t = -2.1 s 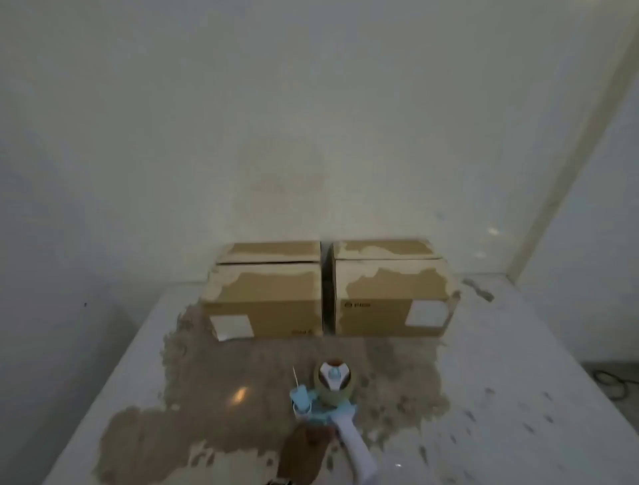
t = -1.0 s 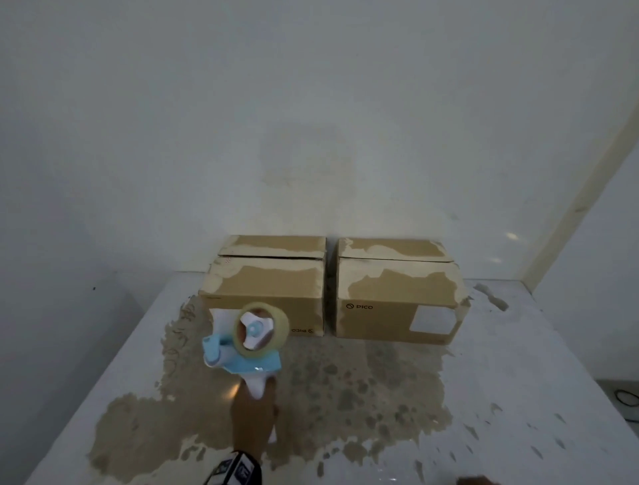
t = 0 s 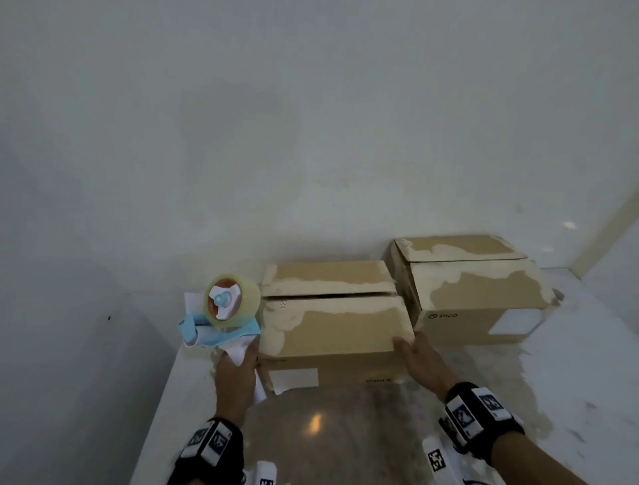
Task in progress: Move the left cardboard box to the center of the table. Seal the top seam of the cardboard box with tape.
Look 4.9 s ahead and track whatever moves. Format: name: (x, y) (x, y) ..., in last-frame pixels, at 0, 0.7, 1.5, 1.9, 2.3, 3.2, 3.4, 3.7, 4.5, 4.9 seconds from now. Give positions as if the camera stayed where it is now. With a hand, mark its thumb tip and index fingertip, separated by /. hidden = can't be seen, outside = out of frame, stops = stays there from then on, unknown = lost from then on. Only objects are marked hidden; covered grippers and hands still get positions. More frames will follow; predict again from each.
blue and white tape dispenser: (225, 320) (195, 440) (370, 325) (388, 325) (377, 338) (372, 351) (352, 350) (345, 362) (318, 367) (319, 366)
brown cardboard box: (333, 324) (355, 412) stops
left hand: (255, 336)/(251, 338) (243, 476)/(223, 479) (380, 379)/(382, 373) (258, 333)/(324, 349) (296, 343)/(315, 357) (287, 354)/(293, 366) (270, 365)/(276, 378) (246, 387)/(250, 395) (251, 395)/(255, 407) (249, 395)/(258, 409)
right hand: (396, 334)/(404, 336) (456, 453)/(461, 423) (376, 357)/(364, 335) (395, 361)/(378, 333) (390, 370)/(376, 339) (381, 399)/(376, 387) (377, 388)/(364, 370) (376, 383)/(362, 367) (359, 385)/(347, 366) (358, 386)/(347, 366)

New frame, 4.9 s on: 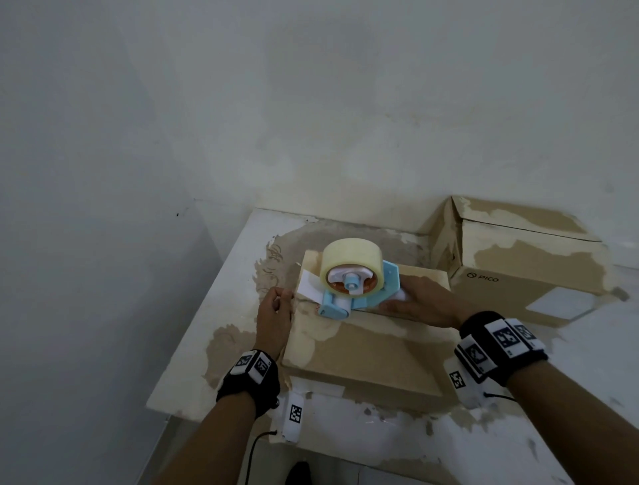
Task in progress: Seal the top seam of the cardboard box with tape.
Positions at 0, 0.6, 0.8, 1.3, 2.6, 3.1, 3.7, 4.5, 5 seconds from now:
blue and white tape dispenser: (351, 283) (350, 281) (349, 281) (348, 280) (428, 301) (494, 313) (514, 307) (505, 331) (525, 334)
left hand: (286, 292)/(292, 305) (295, 292)/(286, 317) (290, 305)/(283, 315) (289, 302)/(304, 309) (397, 339)/(383, 304) (394, 337)/(378, 301) (443, 346)/(428, 308) stops
right hand: (384, 306)/(377, 290) (383, 305)/(375, 288) (382, 305)/(376, 289) (381, 304)/(373, 290) (462, 325)/(454, 320) (523, 341)/(512, 332) (539, 334)/(547, 331) (520, 354)/(521, 343) (567, 356)/(571, 343)

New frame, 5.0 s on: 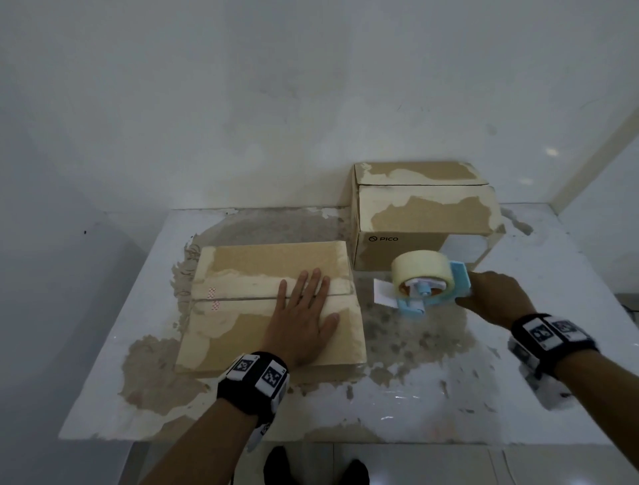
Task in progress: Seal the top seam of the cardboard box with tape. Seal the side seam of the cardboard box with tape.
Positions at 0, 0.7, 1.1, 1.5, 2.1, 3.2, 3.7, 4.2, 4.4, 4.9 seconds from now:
blue and white tape dispenser: (424, 285) (463, 282) (449, 285) (410, 266) (390, 272) (377, 274) (373, 282) (370, 283) stops
left hand: (335, 314)/(324, 278) (373, 315)/(361, 306) (341, 345)/(339, 305) (315, 359)/(296, 316) (287, 366)/(283, 330) (326, 249)/(324, 252) (335, 254)/(327, 254) (333, 256)/(329, 244) (326, 256)/(332, 261) (322, 256)/(332, 254)
right hand: (459, 298)/(463, 285) (440, 324)/(450, 342) (414, 313)/(411, 329) (382, 299)/(372, 298) (364, 306)/(358, 308) (358, 304)/(350, 314) (355, 311)/(350, 318) (351, 314)/(349, 323) stops

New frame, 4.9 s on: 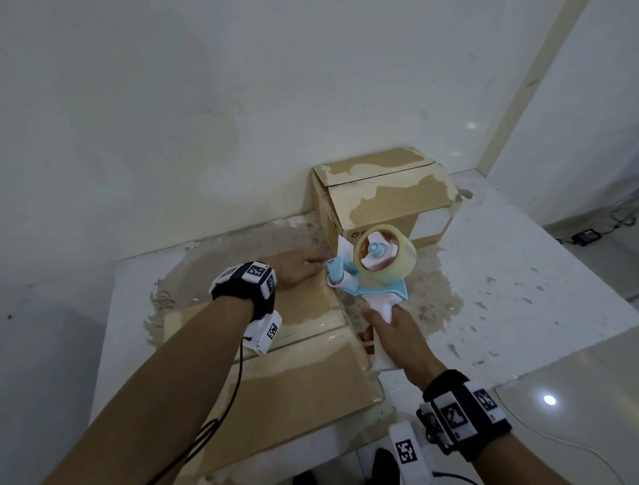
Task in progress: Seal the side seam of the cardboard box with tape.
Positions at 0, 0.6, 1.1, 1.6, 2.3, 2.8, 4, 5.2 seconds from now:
blue and white tape dispenser: (373, 275) (398, 317) (423, 363) (419, 360) (446, 417) (445, 456) outside (486, 365)
left hand: (317, 264)/(323, 260) (321, 271)/(322, 273) (329, 269)/(339, 267) (327, 275)/(330, 284) (337, 304)/(338, 309) (332, 304)/(340, 309) (331, 302)/(347, 305) (382, 422)/(376, 408)
right hand: (368, 311)/(366, 324) (391, 353)/(398, 376) (406, 411)/(404, 407) (403, 410)/(401, 399) (442, 478)/outside outside outside (475, 416)/(485, 460)

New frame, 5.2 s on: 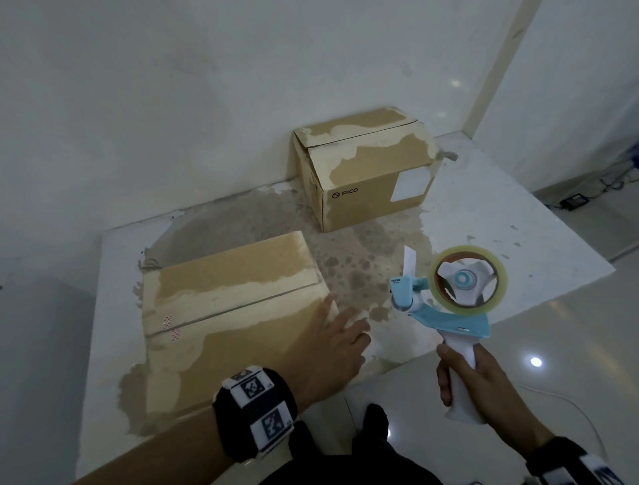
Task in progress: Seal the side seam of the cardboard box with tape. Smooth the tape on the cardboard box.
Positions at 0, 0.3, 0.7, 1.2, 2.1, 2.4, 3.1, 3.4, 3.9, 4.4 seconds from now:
blue and white tape dispenser: (451, 305) (435, 281) (428, 255) (440, 246) (368, 200) (254, 189) (34, 310) (4, 332) (35, 375) (50, 365)
left hand: (356, 361)/(352, 351) (337, 354)/(348, 343) (352, 304)/(343, 284) (309, 228)/(286, 238) (276, 226)/(276, 233) (274, 234)/(289, 229) (57, 343)/(82, 318) (44, 348)/(70, 342) (60, 387)/(91, 388) (80, 371)/(103, 376)
right hand: (440, 350)/(447, 387) (430, 324)/(439, 351) (425, 296)/(436, 325) (432, 286)/(443, 314) (385, 240)/(374, 256) (287, 250)/(292, 231) (125, 242)/(126, 261) (112, 270)/(109, 287) (119, 257)/(123, 267) (136, 272)/(141, 277)

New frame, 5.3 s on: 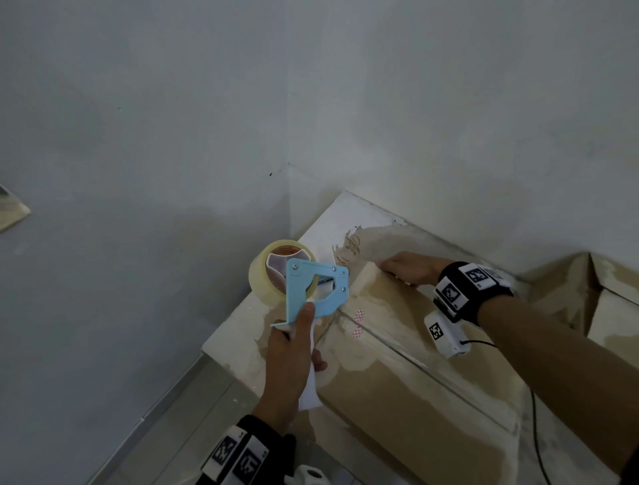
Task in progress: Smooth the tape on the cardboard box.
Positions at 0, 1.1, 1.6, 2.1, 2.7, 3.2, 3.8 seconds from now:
blue and white tape dispenser: (300, 286) (294, 292) (241, 371) (228, 413) (256, 438) (219, 358) (231, 344)
left hand: (308, 306)/(308, 309) (301, 301)/(311, 328) (239, 391)/(254, 397) (221, 457)/(236, 439) (249, 484)/outside (227, 371)/(254, 372) (234, 365)/(268, 373)
right hand: (379, 264)/(381, 283) (372, 263)/(360, 267) (370, 265)/(360, 269) (370, 265)/(360, 267) (375, 265)/(361, 267) (372, 264)/(360, 271) (333, 325)/(322, 324)

